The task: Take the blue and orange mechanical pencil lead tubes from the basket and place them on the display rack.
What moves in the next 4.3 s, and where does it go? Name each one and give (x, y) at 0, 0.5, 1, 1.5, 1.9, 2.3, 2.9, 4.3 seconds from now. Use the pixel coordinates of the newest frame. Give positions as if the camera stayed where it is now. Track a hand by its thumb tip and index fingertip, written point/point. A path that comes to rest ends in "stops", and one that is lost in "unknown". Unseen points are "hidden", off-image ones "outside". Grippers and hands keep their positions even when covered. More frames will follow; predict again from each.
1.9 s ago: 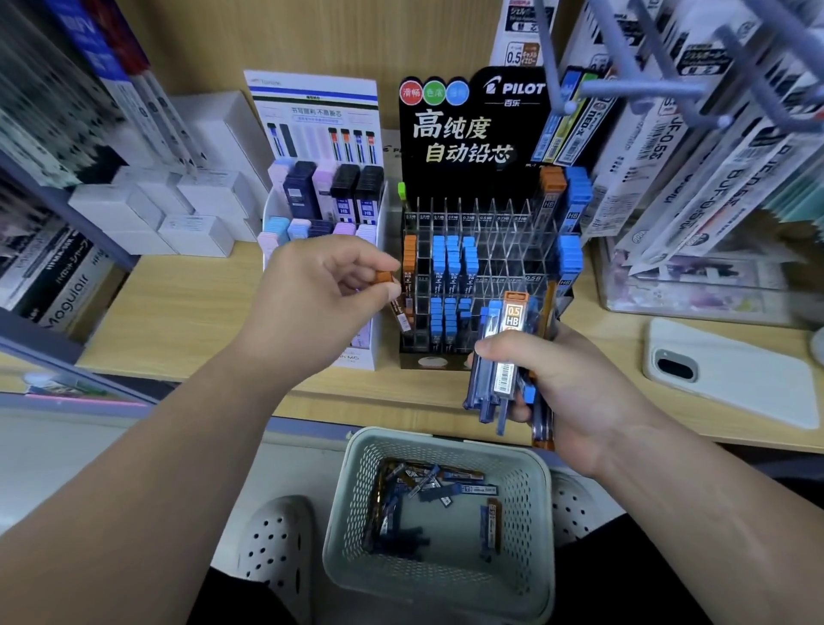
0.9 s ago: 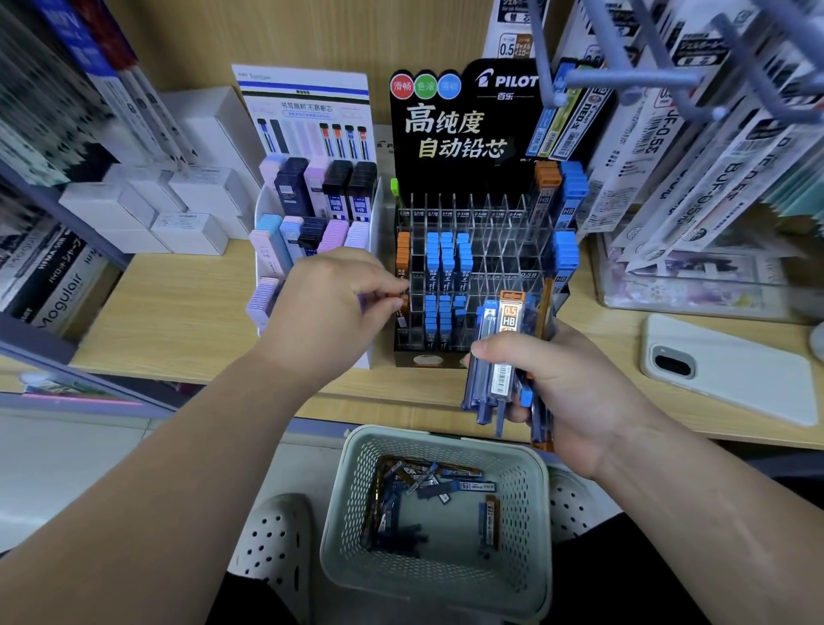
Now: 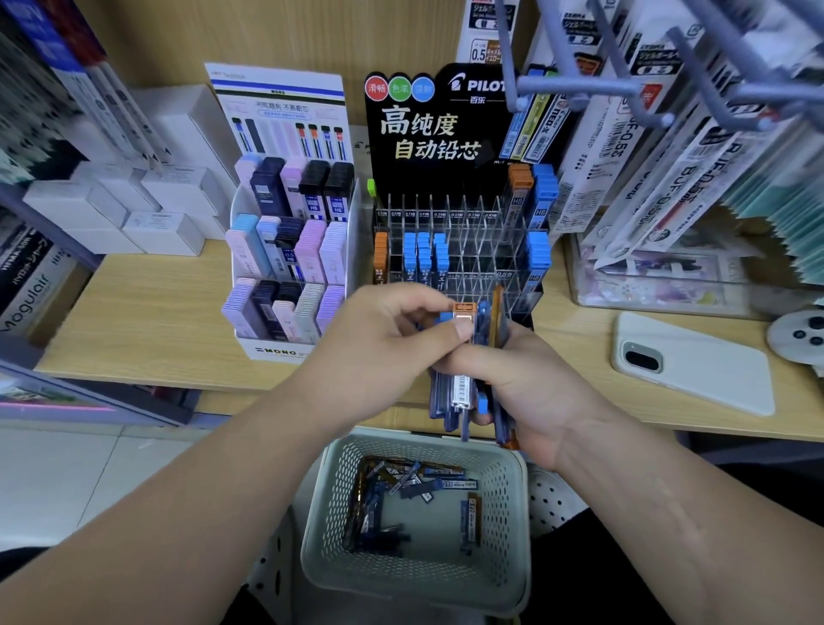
bunch of blue and orange lead tubes: (476, 371) (474, 370) (481, 361) (536, 364) (587, 378) (603, 362) (620, 354) (531, 373)
orange HB lead tube: (462, 353) (458, 352) (445, 323) (490, 321) (531, 318) (508, 229) (529, 203) (521, 223)
blue-capped lead tube: hidden hidden hidden (479, 337) (526, 342) (558, 326) (574, 323) (454, 332)
left hand: (468, 321)/(470, 316) (458, 323)/(461, 310) (436, 302)/(434, 300) (467, 298)/(472, 303) (498, 290)/(508, 295) (470, 202)/(473, 205) (522, 197)/(524, 190) (424, 302)/(434, 298)
right hand: (428, 366)/(428, 340) (424, 371)/(430, 347) (422, 381)/(444, 340) (491, 372)/(490, 330) (531, 383)/(541, 337) (555, 354)/(574, 331) (570, 346)/(592, 323) (477, 354)/(489, 344)

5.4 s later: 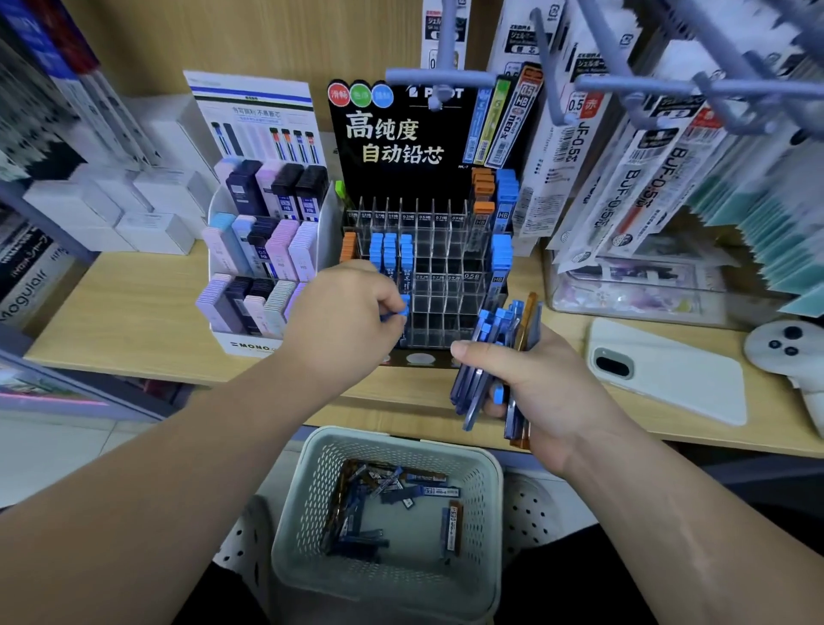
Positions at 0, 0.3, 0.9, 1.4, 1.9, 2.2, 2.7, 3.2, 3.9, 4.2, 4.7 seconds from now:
bunch of blue and orange lead tubes: (500, 366) (499, 367) (478, 372) (494, 365) (541, 367) (556, 365) (574, 363) (566, 360) (570, 362) (565, 363) (540, 373)
blue-capped lead tube: hidden hidden (455, 356) (464, 341) (483, 321) (502, 321) (497, 293) (498, 292) (494, 302) (494, 309) hidden
slim blue lead tube: hidden hidden hidden hidden (521, 401) (531, 400) (545, 391) (537, 393) (541, 394) (535, 398) (513, 414)
left hand: (396, 315)/(400, 316) (399, 317)/(399, 313) (456, 321)/(456, 330) (471, 314)/(481, 312) (469, 282)/(483, 277) (498, 289)/(509, 291) (489, 280)/(493, 263) (491, 281)/(497, 269) (486, 291)/(486, 287) (474, 306)/(475, 304) (532, 332)/(536, 335)
right hand: (447, 348)/(477, 338) (446, 350)/(477, 342) (428, 370)/(439, 346) (439, 358)/(444, 344) (493, 351)/(502, 347) (502, 351)/(516, 340) (523, 338)/(546, 335) (518, 341)/(538, 339) (524, 338)/(541, 339) (511, 339)/(529, 336) (483, 356)/(488, 338)

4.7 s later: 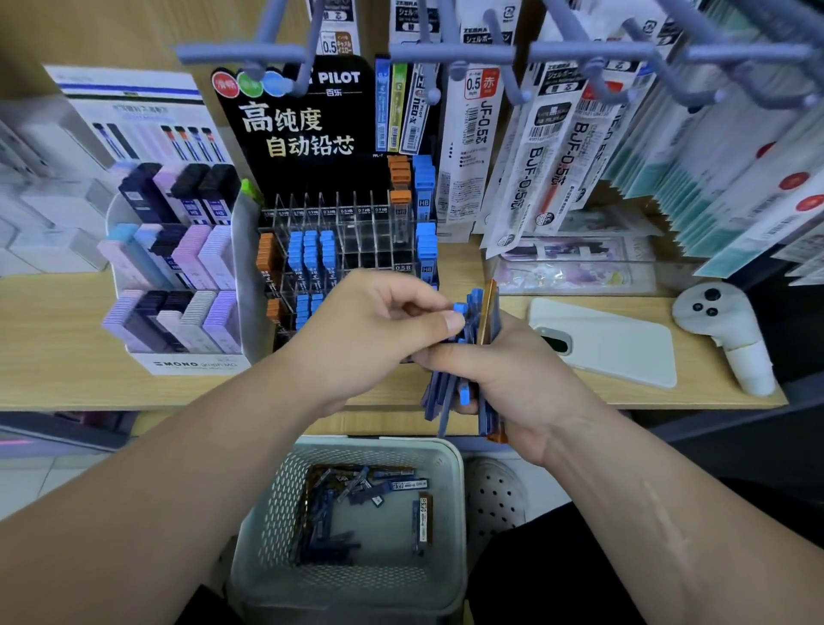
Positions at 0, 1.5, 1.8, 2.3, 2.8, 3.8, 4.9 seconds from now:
bunch of blue and orange lead tubes: (469, 361) (491, 355) (487, 354) (488, 359) (483, 367) (511, 353) (508, 354)
blue-capped lead tube: (458, 338) (415, 299) (425, 288) (430, 303) hidden hidden hidden
blue-capped lead tube: hidden hidden hidden hidden (476, 330) (417, 292) (429, 312)
slim blue lead tube: (447, 405) (463, 395) (459, 392) (460, 402) (458, 407) (372, 525) (372, 525)
left hand: (457, 320)/(459, 323) (400, 271)/(396, 263) (414, 276)/(410, 274) (419, 306)/(414, 302) (475, 313)/(460, 324) (395, 252)/(409, 257) (419, 306)/(417, 314)
right hand: (409, 350)/(417, 330) (447, 344)/(458, 335) (442, 341)/(460, 330) (438, 349)/(454, 339) (426, 356)/(434, 334) (458, 328)/(478, 336) (451, 334)/(475, 341)

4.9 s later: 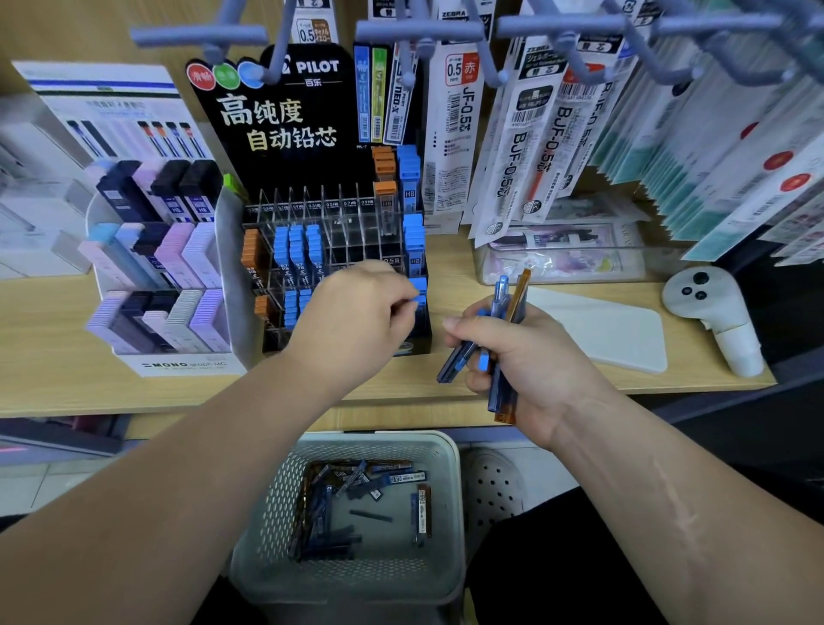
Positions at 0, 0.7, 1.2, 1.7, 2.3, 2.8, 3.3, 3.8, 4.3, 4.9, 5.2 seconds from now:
bunch of blue and orange lead tubes: (497, 343) (491, 340) (488, 336) (497, 337) (512, 333) (504, 339) (499, 340) (484, 350) (457, 357) (449, 358) (447, 361)
blue-capped lead tube: (458, 357) (438, 343) (434, 324) (424, 347) (403, 299) (416, 311) (418, 309) hidden hidden hidden hidden
blue-capped lead tube: hidden hidden hidden hidden hidden hidden hidden (457, 360) (350, 322) (316, 320) (315, 312)
left hand: (408, 299)/(406, 306) (415, 306)/(432, 322) (430, 366)/(443, 303) (432, 371)/(458, 300) (409, 288)/(402, 276) (419, 315)/(414, 301) (419, 310)/(414, 293) (450, 369)/(470, 344) (346, 315)/(338, 312) (319, 303)/(315, 305) (309, 287)/(309, 294)
right hand: (440, 326)/(463, 331) (436, 330)/(453, 307) (434, 328)/(425, 305) (440, 325)/(454, 312) (459, 314)/(475, 312) (451, 323)/(468, 320) (445, 326)/(463, 317) (441, 340)/(441, 337) (400, 341)/(403, 342) (393, 343)/(403, 348) (395, 356)/(402, 348)

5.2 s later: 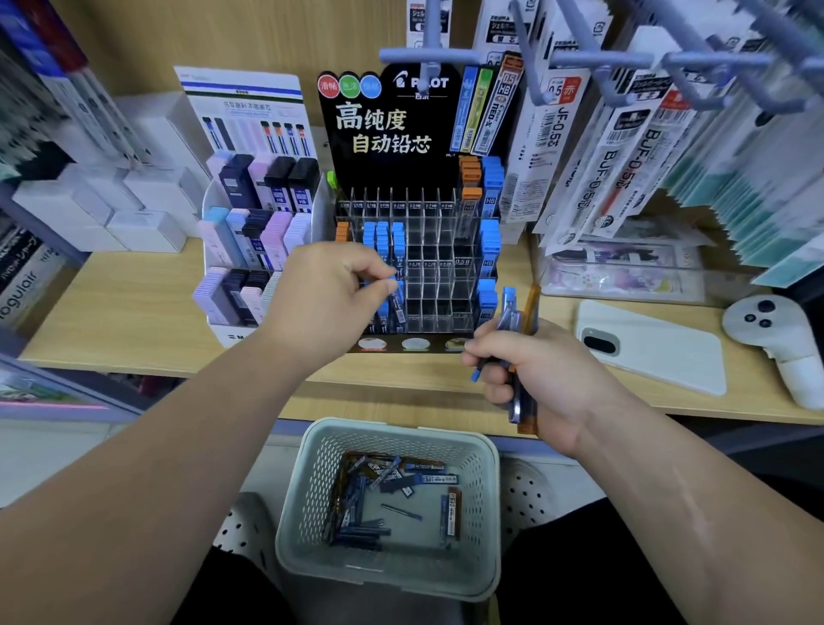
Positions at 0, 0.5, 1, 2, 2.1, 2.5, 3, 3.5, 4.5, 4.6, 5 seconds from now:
bunch of blue and orange lead tubes: (518, 356) (516, 358) (528, 335) (530, 340) (532, 340) (531, 339) (530, 341) (527, 343) (495, 358) (496, 357) (502, 357)
blue-capped lead tube: (480, 366) (478, 365) (476, 335) (390, 309) (387, 307) (392, 304) (392, 310) (391, 312) hidden hidden hidden
left hand: (392, 277)/(392, 283) (395, 308)/(401, 298) (451, 313)/(455, 348) (371, 298)/(375, 300) (373, 298)/(377, 298) (379, 292)/(386, 293) (396, 310)/(391, 298) (399, 318)/(396, 300) (452, 293)/(467, 298) (456, 292)/(467, 299) (429, 266)/(426, 283)
right hand: (467, 348)/(476, 340) (461, 346)/(468, 333) (469, 317)/(488, 302) (472, 330)/(486, 311) (474, 330)/(488, 309) (474, 329)/(487, 309) (472, 330)/(487, 310) (470, 331)/(483, 313) (445, 330)/(430, 338) (446, 325)/(429, 340) (454, 325)/(436, 335)

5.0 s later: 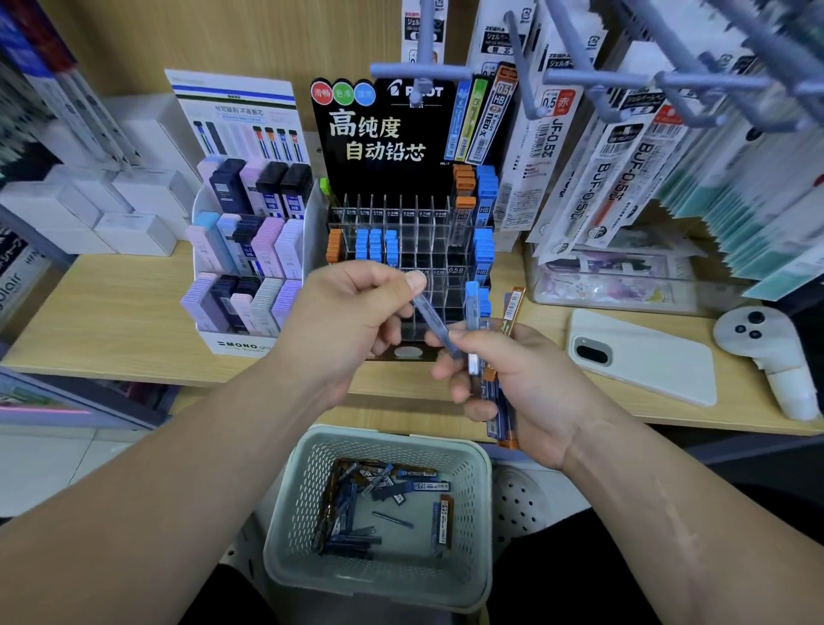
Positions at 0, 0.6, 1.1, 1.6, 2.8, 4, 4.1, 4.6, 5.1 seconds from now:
bunch of blue and orange lead tubes: (494, 369) (492, 356) (490, 348) (483, 354) (472, 341) (501, 335) (502, 335) (497, 332) (491, 333)
blue-capped lead tube: (436, 323) (424, 293) (404, 218) (412, 229) hidden hidden hidden hidden hidden
blue-capped lead tube: (472, 322) (475, 304) (468, 292) (462, 299) (451, 283) (406, 240) (405, 236) (412, 243) (412, 244)
left hand: (421, 276)/(418, 294) (415, 256)/(410, 254) (404, 206)/(393, 203) (416, 209)/(403, 216) (409, 231)/(407, 236) (401, 226)/(406, 218) (398, 223)/(403, 217) (410, 221)/(397, 214) (422, 234)/(395, 233)
right hand: (447, 336)/(428, 346) (448, 321)/(433, 329) (446, 316)/(424, 322) (440, 327)/(420, 331) (427, 304)/(403, 309) (466, 307)/(445, 291) (467, 310)/(447, 292) (461, 306)/(441, 290) (450, 308)/(433, 296)

